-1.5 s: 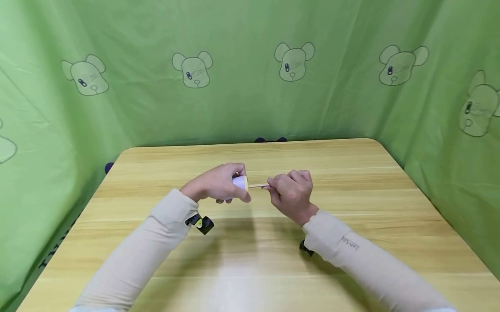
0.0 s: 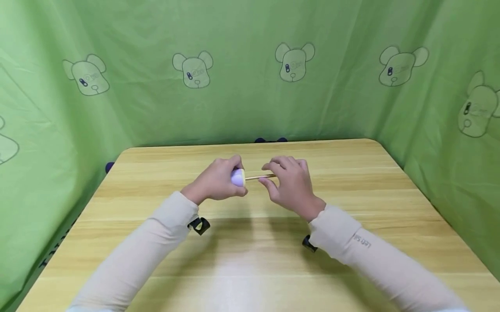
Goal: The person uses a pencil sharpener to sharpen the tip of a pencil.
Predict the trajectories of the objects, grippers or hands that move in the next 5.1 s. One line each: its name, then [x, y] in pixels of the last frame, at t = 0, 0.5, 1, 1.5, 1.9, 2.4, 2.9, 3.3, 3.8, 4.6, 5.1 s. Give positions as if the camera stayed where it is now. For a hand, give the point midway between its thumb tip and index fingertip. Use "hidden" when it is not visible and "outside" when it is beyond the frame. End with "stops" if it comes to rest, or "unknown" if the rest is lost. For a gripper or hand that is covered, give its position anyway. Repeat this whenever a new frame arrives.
purple pencil sharpener with yellow lid: [237, 178] [236, 177] [239, 182] [241, 183] [244, 187] [238, 180] [237, 182] [241, 185] [242, 186] [239, 180] [239, 185]
yellow wooden pencil: [259, 177] [257, 180] [259, 183] [260, 182] [262, 185] [259, 179] [257, 184] [260, 187] [260, 185] [261, 180] [262, 187]
left hand: [256, 183] [256, 185] [259, 191] [259, 189] [260, 190] [258, 187] [256, 191] [259, 193] [259, 192] [256, 185] [258, 192]
right hand: [273, 174] [273, 178] [276, 180] [277, 182] [276, 187] [274, 177] [274, 180] [282, 184] [275, 186] [277, 178] [283, 185]

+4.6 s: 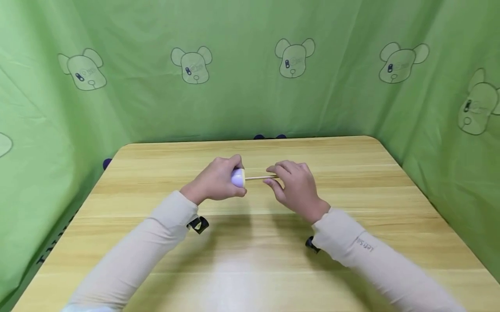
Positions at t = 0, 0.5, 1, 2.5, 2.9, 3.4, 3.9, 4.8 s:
purple pencil sharpener with yellow lid: [238, 178] [239, 182] [242, 183] [242, 179] [242, 183] [244, 186] [238, 179] [242, 188]
yellow wooden pencil: [261, 178] [262, 185] [264, 185] [263, 180] [262, 184] [261, 187] [260, 179] [263, 189]
left hand: [256, 183] [257, 190] [260, 190] [261, 188] [260, 193] [259, 192] [257, 187] [262, 198]
right hand: [277, 175] [284, 182] [286, 184] [280, 177] [279, 182] [277, 188] [274, 179] [281, 185]

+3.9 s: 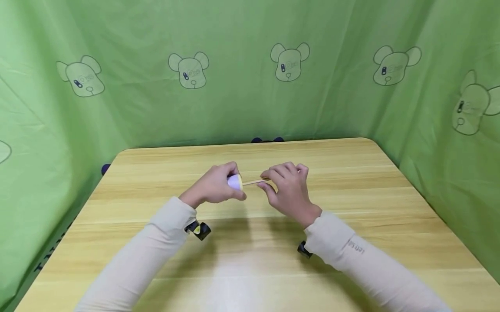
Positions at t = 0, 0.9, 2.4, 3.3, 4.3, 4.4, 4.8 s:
yellow wooden pencil: [256, 181] [260, 192] [260, 177] [263, 180] [264, 174] [265, 172] [265, 177]
left hand: [254, 190] [259, 200] [257, 182] [265, 181] stops
right hand: [271, 181] [277, 187] [278, 176] [284, 179] [283, 170] [285, 167] [283, 174]

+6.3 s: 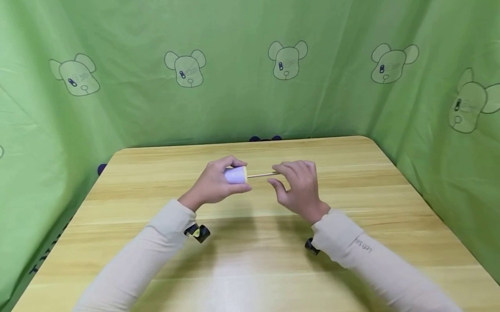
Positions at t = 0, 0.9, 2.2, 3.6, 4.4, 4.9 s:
right hand: [280, 173] [272, 179] [281, 182] [271, 178] [281, 183] [273, 182]

